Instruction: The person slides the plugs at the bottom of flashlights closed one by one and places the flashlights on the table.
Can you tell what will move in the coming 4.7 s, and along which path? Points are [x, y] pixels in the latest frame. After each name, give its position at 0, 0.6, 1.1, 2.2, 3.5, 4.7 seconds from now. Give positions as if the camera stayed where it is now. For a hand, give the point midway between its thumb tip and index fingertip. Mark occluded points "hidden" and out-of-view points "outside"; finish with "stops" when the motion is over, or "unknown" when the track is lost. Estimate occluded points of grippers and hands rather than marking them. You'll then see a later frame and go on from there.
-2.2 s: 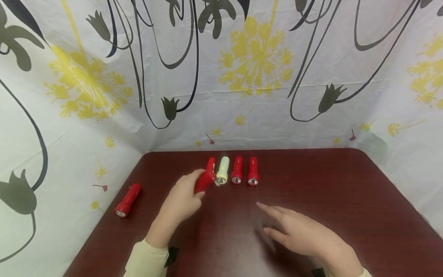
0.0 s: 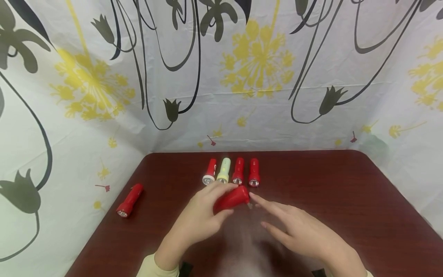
red flashlight: [225, 202] [224, 203] [224, 203] [223, 204] [232, 204] [236, 208]
left hand: [240, 200] [239, 200] [238, 200] [237, 201] [243, 201] [247, 207]

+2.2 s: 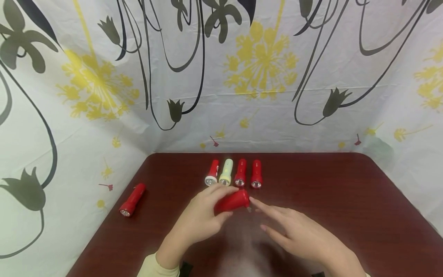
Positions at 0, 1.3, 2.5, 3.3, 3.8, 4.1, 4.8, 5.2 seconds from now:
red flashlight: [226, 205] [235, 205] [239, 209] [242, 213] [243, 215] [245, 217] [242, 219] [238, 220]
left hand: [240, 202] [246, 202] [249, 208] [253, 212] [254, 213] [258, 216] [257, 211] [252, 209]

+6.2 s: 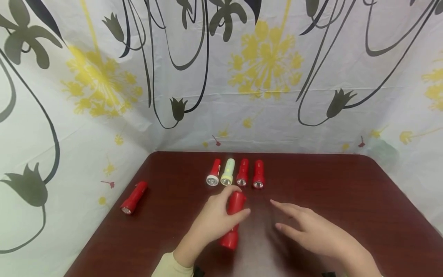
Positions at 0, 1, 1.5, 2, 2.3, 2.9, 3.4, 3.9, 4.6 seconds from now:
red flashlight: [234, 219] [280, 175] [281, 176] [279, 177] [278, 174] stops
left hand: [249, 203] [291, 161] [288, 169] [286, 163] [271, 160] [232, 185] [229, 195] [223, 194] [227, 198]
right hand: [275, 213] [269, 228] [274, 229] [272, 230] [272, 226] [284, 200] [287, 204] [284, 204] [279, 209]

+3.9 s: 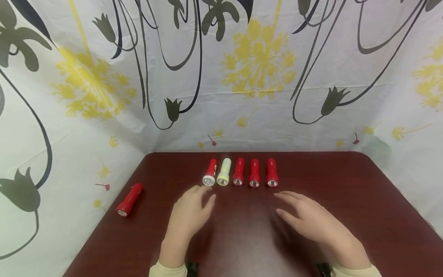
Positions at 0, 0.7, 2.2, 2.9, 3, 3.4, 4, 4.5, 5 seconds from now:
red flashlight: [130, 200] [130, 200] [130, 200] [137, 190] [137, 190] [139, 188] [148, 169] [173, 164] [203, 189]
left hand: [218, 194] [222, 198] [169, 183] [141, 194] [142, 195] [143, 193] [153, 177] [181, 162] [219, 190]
right hand: [279, 203] [274, 208] [256, 216] [257, 227] [257, 227] [258, 225] [261, 219] [265, 210] [262, 206]

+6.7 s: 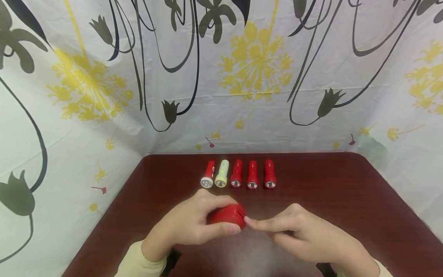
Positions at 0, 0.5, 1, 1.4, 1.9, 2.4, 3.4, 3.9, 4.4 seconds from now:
red flashlight: [225, 217] [228, 220] [230, 217] [229, 218] [222, 212] [216, 212] [272, 172] [288, 177] [288, 178]
left hand: [243, 224] [248, 229] [248, 225] [245, 224] [238, 217] [229, 215] [281, 164] [293, 166] [294, 170]
right hand: [265, 229] [261, 229] [260, 224] [264, 222] [275, 218] [281, 222] [267, 240] [270, 249] [274, 247]

